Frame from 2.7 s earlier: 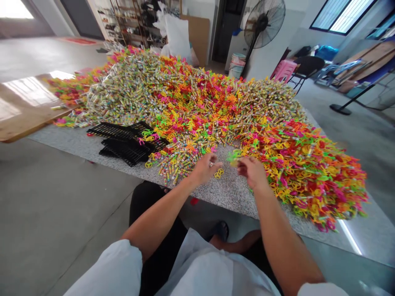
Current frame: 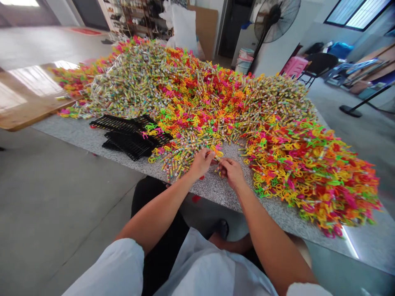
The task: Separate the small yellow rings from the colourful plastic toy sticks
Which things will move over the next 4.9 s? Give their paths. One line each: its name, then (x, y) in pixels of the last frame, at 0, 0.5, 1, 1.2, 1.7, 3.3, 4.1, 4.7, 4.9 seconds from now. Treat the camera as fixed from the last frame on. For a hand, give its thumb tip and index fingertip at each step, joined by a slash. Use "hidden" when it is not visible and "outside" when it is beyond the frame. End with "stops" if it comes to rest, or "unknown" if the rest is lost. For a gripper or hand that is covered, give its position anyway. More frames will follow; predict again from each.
orange plastic ring topper: (218, 154) (222, 152) (241, 149) hidden hidden hidden hidden hidden hidden
colourful toy stick: (221, 161) (225, 160) (247, 156) hidden hidden hidden hidden hidden hidden
pink and yellow ring topper: hidden hidden hidden hidden (191, 120) hidden (227, 167) hidden hidden
colourful toy stick: hidden hidden hidden hidden (215, 170) (228, 162) (231, 171) hidden hidden
left hand: (216, 152)/(215, 155) (218, 154)/(217, 161) (220, 152)/(220, 156) (200, 133)/(204, 126) (191, 123)/(190, 125) unknown
right hand: (220, 160)/(220, 163) (224, 158)/(222, 154) (250, 154)/(247, 152) (285, 140)/(286, 133) (219, 170)/(215, 167) (231, 160)/(229, 161) (234, 167)/(233, 169) (304, 130)/(296, 130) (243, 151)/(240, 152)

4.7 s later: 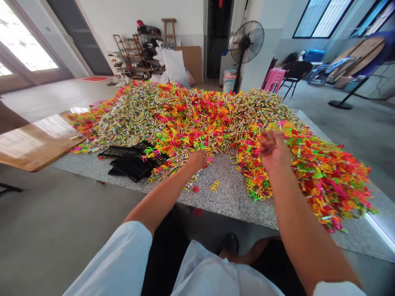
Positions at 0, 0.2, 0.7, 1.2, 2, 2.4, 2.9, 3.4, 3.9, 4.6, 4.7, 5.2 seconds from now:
pink and yellow ring topper: hidden hidden (191, 164) (202, 171) (209, 173) (209, 174) (212, 173) (213, 172) stops
colourful toy stick: hidden hidden hidden (219, 162) (219, 172) (220, 176) (221, 175) stops
left hand: (209, 158)/(207, 159) (212, 161)/(209, 160) (197, 165)/(194, 166) (201, 172)/(197, 175) (210, 178)/(207, 178) (210, 177)/(206, 178) (211, 175)/(206, 178) (212, 174)/(205, 178) (213, 173)/(207, 177) stops
right hand: (268, 135)/(264, 136) (228, 160)/(227, 161) (210, 159)/(210, 159) (213, 163)/(213, 166) (216, 174)/(216, 171) (216, 177)/(216, 175) (217, 177)/(217, 173) (219, 177)/(220, 174) stops

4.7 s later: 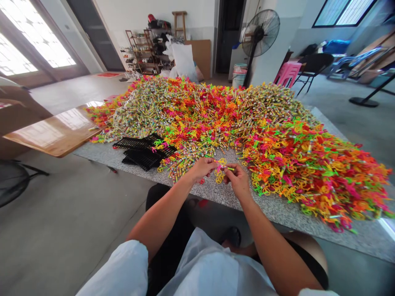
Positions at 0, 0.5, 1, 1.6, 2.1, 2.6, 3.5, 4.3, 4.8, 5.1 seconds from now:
pink and yellow ring topper: (221, 165) (222, 165) (221, 166) (274, 135) hidden hidden hidden hidden hidden hidden
colourful toy stick: (230, 169) (230, 168) (228, 170) (282, 141) hidden hidden hidden hidden hidden hidden
colourful toy stick: hidden hidden hidden hidden hidden hidden hidden (225, 168) (232, 166) (236, 162)
left hand: (220, 164)/(215, 168) (221, 164)/(215, 168) (219, 164)/(218, 169) (203, 152)/(203, 152) (204, 146)/(204, 141) (204, 150)/(206, 146) (203, 147)/(208, 142) (198, 138)/(200, 138) (211, 141)/(213, 139) (219, 145)/(216, 144)
right hand: (226, 169)/(226, 167) (225, 169)/(226, 166) (224, 171)/(222, 166) (269, 142)/(273, 139) (217, 161)/(216, 160) (221, 159)/(218, 159) (212, 156)/(211, 151) (229, 170)/(230, 170) (234, 169)/(234, 171) (236, 164)/(236, 163)

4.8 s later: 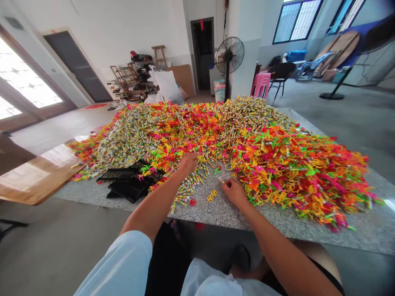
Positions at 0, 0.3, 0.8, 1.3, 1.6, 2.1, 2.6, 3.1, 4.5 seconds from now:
yellow plastic ring topper: hidden (202, 161) (214, 172) (218, 175) (218, 178) (218, 179) (223, 179) hidden hidden
left hand: (198, 160)/(200, 157) (204, 164)/(201, 163) (214, 174)/(214, 175) (218, 176)/(220, 171) (218, 177)/(218, 169) (218, 177)/(220, 167) (219, 177)/(218, 167) (191, 171)/(186, 166) (208, 174)/(208, 175)
right hand: (225, 184)/(225, 186) (223, 180)/(224, 178) (223, 180)/(221, 179) (227, 180)/(225, 183) (227, 183)/(226, 186) (224, 188)/(220, 182) (231, 183)/(228, 180) (217, 171)/(215, 167) (214, 180)/(215, 179)

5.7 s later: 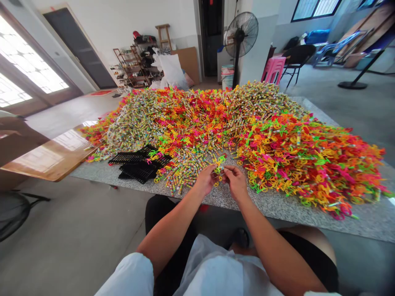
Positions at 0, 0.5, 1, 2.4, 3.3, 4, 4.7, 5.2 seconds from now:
left hand: (217, 165)/(217, 166) (220, 169)/(220, 171) (221, 165)/(221, 170) (184, 140)/(184, 135) (196, 150)/(194, 147) (207, 164)/(207, 161) (212, 158)/(213, 160) (218, 161)/(219, 164)
right hand: (226, 169)/(225, 167) (224, 171)/(225, 169) (225, 170)/(226, 169) (235, 148)/(234, 145) (213, 169)/(213, 164) (220, 165)/(218, 163) (225, 167)/(224, 163) (229, 167)/(226, 165)

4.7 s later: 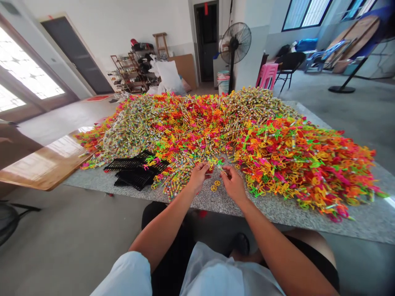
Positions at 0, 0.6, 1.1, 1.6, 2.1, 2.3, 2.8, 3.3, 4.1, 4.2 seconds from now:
yellow plastic ring topper: (211, 164) (218, 164) (220, 167) (222, 169) (221, 171) (220, 168) hidden hidden hidden hidden
colourful toy stick: (222, 169) (224, 170) (225, 173) (227, 174) (226, 177) (225, 173) hidden hidden hidden hidden
orange and yellow ring topper: hidden hidden hidden hidden hidden hidden hidden (190, 157) (211, 163) (212, 164)
left hand: (210, 163)/(211, 165) (216, 166)/(217, 168) (218, 168)/(217, 172) (219, 172)/(220, 175) (220, 176)/(220, 182) (218, 169)/(219, 175) (201, 163)/(198, 162) (194, 159)/(193, 162) (210, 163)/(210, 166) (211, 164)/(211, 166)
right hand: (223, 172)/(222, 168) (227, 172)/(224, 170) (226, 175)/(222, 173) (228, 175)/(224, 172) (225, 179)/(221, 177) (224, 174)/(223, 179) (224, 153)/(222, 154) (215, 168)/(214, 166) (216, 168)/(215, 169) (218, 168)/(216, 170)

